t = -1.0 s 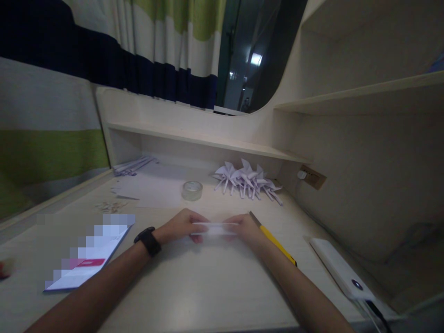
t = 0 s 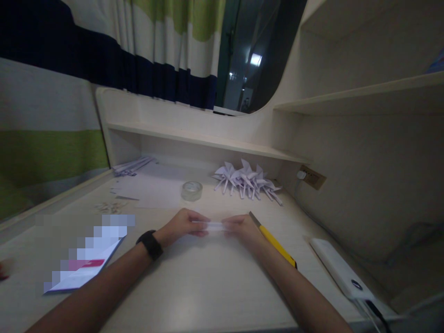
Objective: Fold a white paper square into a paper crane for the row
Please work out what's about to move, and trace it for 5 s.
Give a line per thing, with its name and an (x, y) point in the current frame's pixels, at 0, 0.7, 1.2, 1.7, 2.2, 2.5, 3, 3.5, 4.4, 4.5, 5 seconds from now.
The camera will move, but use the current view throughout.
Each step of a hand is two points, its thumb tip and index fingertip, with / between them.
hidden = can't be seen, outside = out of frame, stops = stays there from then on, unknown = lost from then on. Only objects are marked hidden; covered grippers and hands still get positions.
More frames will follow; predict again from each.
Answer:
left hand: (209, 228)/(211, 223) (211, 224)/(210, 228) (208, 225)/(210, 221) (211, 229)/(213, 227) (209, 229)/(211, 226) (209, 227)/(212, 224) (210, 225)/(210, 225) (209, 229)/(211, 228) (212, 228)/(219, 225) (212, 227)/(218, 226) (211, 231)/(214, 235)

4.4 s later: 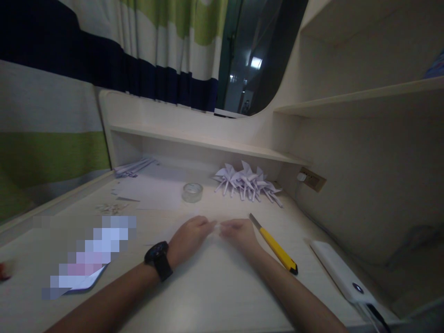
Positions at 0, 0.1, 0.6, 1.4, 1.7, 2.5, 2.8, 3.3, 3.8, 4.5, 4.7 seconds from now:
white rolled paper stick: (217, 224) (217, 224) (216, 228) (217, 229) (216, 230) (214, 234) (213, 233) (187, 191) (184, 190) (175, 186) (174, 185)
yellow utility knife: (275, 246) (275, 246) (275, 246) (275, 246) (275, 246) (275, 246) (275, 246) (269, 238) (267, 235) (208, 200) (204, 199)
left hand: (212, 230)/(219, 226) (213, 229)/(219, 228) (212, 233)/(215, 237) (209, 233)/(214, 235) (211, 234)/(214, 237) (218, 237)/(214, 254) (220, 242)/(212, 249) (192, 195)/(180, 200) (180, 196)/(178, 199) (172, 191)/(168, 195) (171, 190)/(168, 193)
right hand: (220, 227)/(220, 225) (220, 229)/(220, 227) (220, 229)/(220, 231) (219, 229)/(219, 230) (220, 231)/(218, 233) (223, 233)/(216, 239) (222, 232)/(216, 236) (264, 228)/(268, 222) (264, 234)/(263, 234) (197, 204)/(196, 203) (193, 203)/(192, 203)

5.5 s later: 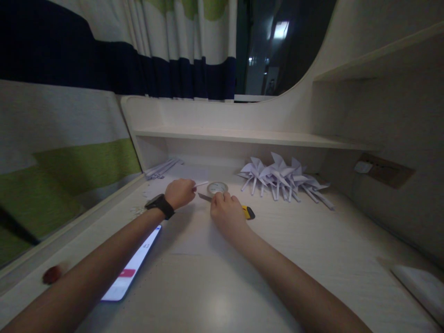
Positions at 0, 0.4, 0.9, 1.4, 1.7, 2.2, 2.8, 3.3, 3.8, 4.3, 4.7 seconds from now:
white rolled paper stick: (197, 186) (196, 187) (197, 187) (190, 186) (188, 186) (187, 183) (183, 181) (209, 207) (227, 221) (231, 233) (232, 233)
yellow utility knife: (228, 205) (228, 206) (224, 202) (225, 191) (226, 190) (222, 189) (226, 186) (275, 220) (294, 230) (314, 257) (314, 257)
left hand: (193, 191)/(193, 192) (193, 190)/(190, 194) (194, 190)/(191, 195) (192, 194)/(192, 196) (191, 195)/(191, 197) (189, 192)/(189, 193) (195, 189)/(193, 190) (231, 218)/(230, 214) (246, 237)/(244, 233) (247, 246)/(249, 244) (250, 247)/(251, 246)
right hand: (216, 204)/(215, 205) (217, 205)/(216, 204) (215, 199)/(214, 200) (225, 191)/(225, 192) (226, 191)/(226, 189) (222, 190)/(222, 190) (227, 186)/(226, 186) (273, 220)/(274, 222) (288, 228)/(288, 229) (248, 235)/(246, 235) (249, 234)/(250, 238)

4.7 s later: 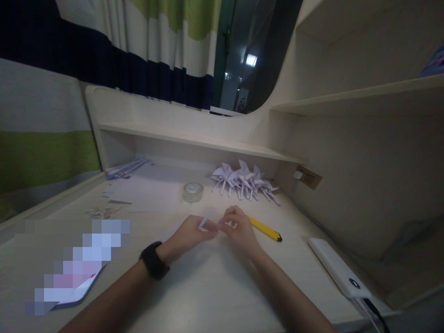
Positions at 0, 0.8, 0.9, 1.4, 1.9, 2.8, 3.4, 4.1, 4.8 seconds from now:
white rolled paper stick: (203, 224) (212, 225) (212, 226) (216, 224) (208, 229) (208, 232) (212, 230) stops
left hand: (218, 233)/(219, 233) (208, 232)/(214, 228) (212, 232)/(214, 228) (211, 223)/(210, 233) (209, 230)/(207, 237) (212, 236)/(211, 244) (213, 233)/(212, 242) (214, 232)/(213, 233) (214, 230)/(211, 232)
right hand: (218, 224)/(218, 226) (217, 221)/(221, 200) (220, 221)/(223, 200) (228, 218)/(233, 201) (224, 223)/(225, 222) (213, 231)/(216, 231) (213, 231)/(215, 228) (216, 231)/(217, 225) (216, 228)/(213, 229)

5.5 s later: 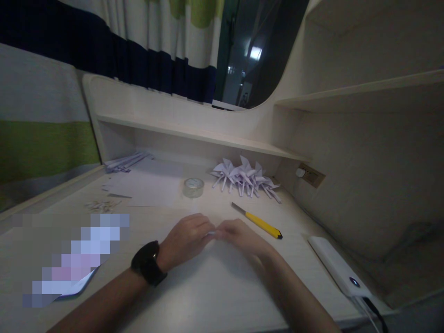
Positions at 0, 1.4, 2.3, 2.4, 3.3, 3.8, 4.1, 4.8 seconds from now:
white rolled paper stick: (212, 232) (212, 231) (215, 225) (215, 223) (216, 224) (215, 224) (214, 223) (202, 232)
left hand: (216, 234)/(212, 236) (216, 231)/(216, 236) (212, 227)/(214, 232) (210, 225)/(211, 231) (215, 225)/(215, 232) (217, 225)/(217, 230) (221, 224)/(220, 228) (220, 219)/(221, 219)
right hand: (216, 233)/(215, 240) (215, 234)/(219, 242) (218, 227)/(216, 223) (220, 225)/(218, 222) (219, 225)/(215, 223) (218, 224)/(216, 225) (218, 221)/(218, 221) (213, 212)/(213, 215)

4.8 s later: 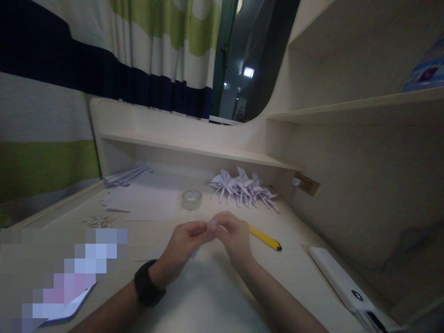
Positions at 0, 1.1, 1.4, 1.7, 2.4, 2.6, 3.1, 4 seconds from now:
white rolled paper stick: (199, 246) (197, 256) (196, 259) (209, 237) (212, 238) (211, 235) (211, 235) (202, 276)
left hand: (217, 232)/(218, 232) (218, 236)/(221, 242) (219, 233)/(223, 237) (218, 234)/(222, 239) (218, 234)/(222, 242) (217, 233)/(220, 241) (217, 234)/(219, 241) (217, 237)/(215, 247)

